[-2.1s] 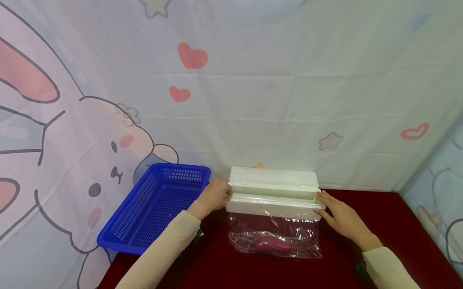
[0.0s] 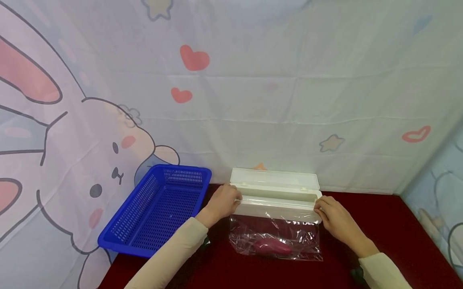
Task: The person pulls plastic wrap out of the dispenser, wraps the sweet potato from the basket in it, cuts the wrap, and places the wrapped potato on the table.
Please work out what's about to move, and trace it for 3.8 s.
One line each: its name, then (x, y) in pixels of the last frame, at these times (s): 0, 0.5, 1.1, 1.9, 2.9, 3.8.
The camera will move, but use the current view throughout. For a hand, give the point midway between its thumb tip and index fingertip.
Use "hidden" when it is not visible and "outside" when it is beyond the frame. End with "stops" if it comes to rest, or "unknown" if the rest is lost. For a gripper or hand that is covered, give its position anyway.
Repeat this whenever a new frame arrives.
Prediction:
right hand: (309, 206) (311, 207) (313, 207) (312, 210) (314, 211) (317, 213)

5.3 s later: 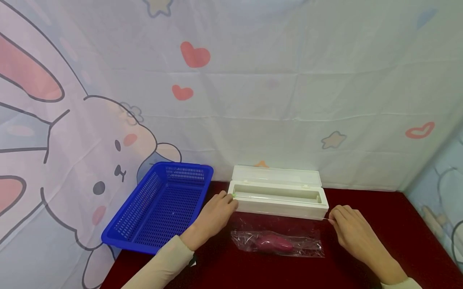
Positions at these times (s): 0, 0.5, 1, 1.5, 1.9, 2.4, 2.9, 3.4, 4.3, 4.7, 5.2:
left hand: (231, 203) (231, 205) (230, 208) (229, 214) (230, 220) (229, 226) (229, 232) (229, 236) stops
right hand: (324, 215) (322, 218) (325, 221) (325, 227) (324, 234) (321, 240) (321, 246) (321, 250) (316, 253) stops

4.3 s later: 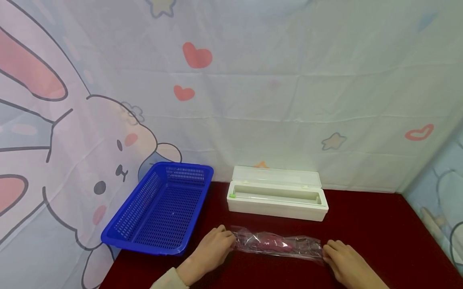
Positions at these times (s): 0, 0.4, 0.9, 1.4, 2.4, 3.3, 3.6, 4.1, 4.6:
left hand: (231, 240) (231, 240) (229, 240) (229, 237) (254, 233) (260, 235) (256, 239) (251, 243) (252, 241)
right hand: (316, 254) (315, 253) (315, 252) (315, 247) (294, 240) (286, 241) (286, 242) stops

